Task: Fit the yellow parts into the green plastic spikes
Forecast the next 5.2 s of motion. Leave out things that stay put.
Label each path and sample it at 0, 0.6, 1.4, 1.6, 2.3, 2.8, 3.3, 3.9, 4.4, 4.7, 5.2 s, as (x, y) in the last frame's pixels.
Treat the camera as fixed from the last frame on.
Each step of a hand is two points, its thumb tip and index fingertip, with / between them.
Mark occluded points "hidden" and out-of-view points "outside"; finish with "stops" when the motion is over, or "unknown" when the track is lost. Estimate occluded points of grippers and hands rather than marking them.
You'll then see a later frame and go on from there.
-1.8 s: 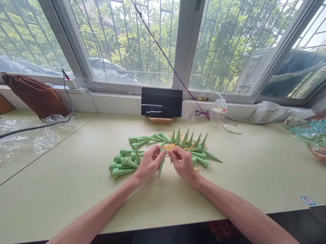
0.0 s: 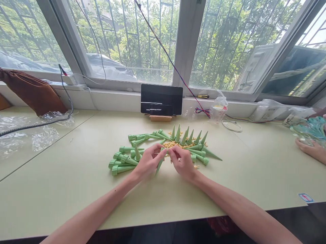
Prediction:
green plastic spike: (160, 162) (160, 162) (160, 162) (160, 162) (160, 159) (158, 157) (158, 158) (160, 150) (159, 148) (160, 151) (161, 155)
small yellow plastic part: (168, 150) (168, 150) (168, 150) (168, 150) (171, 176) hidden hidden hidden hidden hidden (168, 149)
left hand: (168, 150)/(166, 152) (168, 149)/(167, 153) (168, 150)/(166, 153) (168, 150)/(166, 153) (165, 147)/(164, 150) (162, 145)/(162, 146) (163, 145)/(161, 147) (163, 148)/(160, 145) (163, 148)/(160, 146) (162, 146)/(160, 144) (162, 143)/(164, 144)
right hand: (169, 150)/(171, 158) (169, 151)/(171, 159) (169, 151)/(172, 159) (169, 151)/(171, 160) (168, 151)/(169, 159) (164, 177)/(170, 182) (168, 159)/(170, 164) (169, 159)/(169, 158) (171, 158)/(170, 158) (172, 158)/(170, 159) (168, 153)/(165, 150)

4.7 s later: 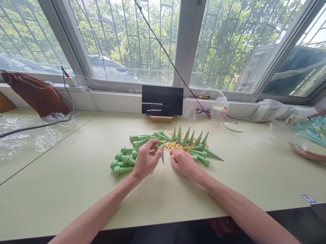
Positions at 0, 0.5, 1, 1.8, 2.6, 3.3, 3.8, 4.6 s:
green plastic spike: (161, 151) (162, 155) (163, 156) (163, 156) (163, 157) stops
right hand: (174, 159)/(171, 159) (170, 153)/(167, 151) (169, 153)/(163, 152) (170, 153)/(164, 152) (170, 149)/(170, 154) (171, 149)/(169, 154) (169, 152)/(168, 153) (170, 151)/(172, 158)

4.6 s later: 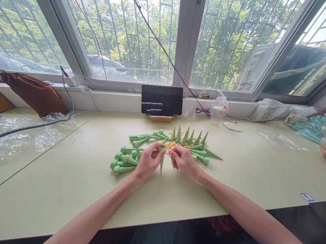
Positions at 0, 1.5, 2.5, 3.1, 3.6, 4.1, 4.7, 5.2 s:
green plastic spike: (162, 159) (163, 159) (166, 150) (167, 147) (166, 148) (164, 148) (164, 151) (166, 156)
left hand: (166, 151)/(165, 148) (167, 148)/(166, 147) (168, 152)/(170, 147) (167, 146)/(167, 146) (169, 152)/(169, 152) (164, 144)/(164, 148) (166, 145)/(166, 153) (168, 150)/(165, 150)

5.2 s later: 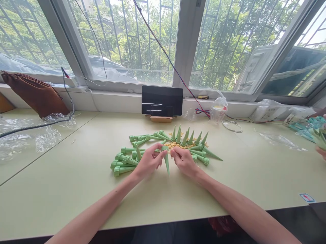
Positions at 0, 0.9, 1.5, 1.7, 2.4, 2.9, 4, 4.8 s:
green plastic spike: (166, 157) (165, 153) (166, 150) (167, 152) (167, 151) (167, 149) (166, 149) (163, 154)
left hand: (168, 151)/(165, 151) (162, 143)/(161, 149) (165, 147)/(167, 155) (166, 148)/(171, 151) (167, 149)/(169, 145) (168, 151)/(166, 142) (168, 149)/(169, 149) (162, 142)/(163, 157)

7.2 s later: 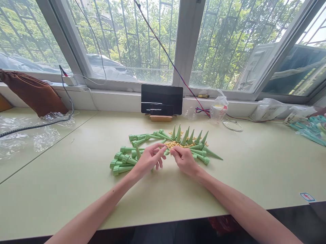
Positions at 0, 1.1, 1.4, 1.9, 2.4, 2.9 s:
green plastic spike: (166, 151) (168, 158) stops
left hand: (168, 148)/(169, 147) (171, 157)/(172, 148) (171, 157)/(171, 147) (171, 157)/(172, 146) (168, 150)/(168, 147) (168, 150)/(167, 148)

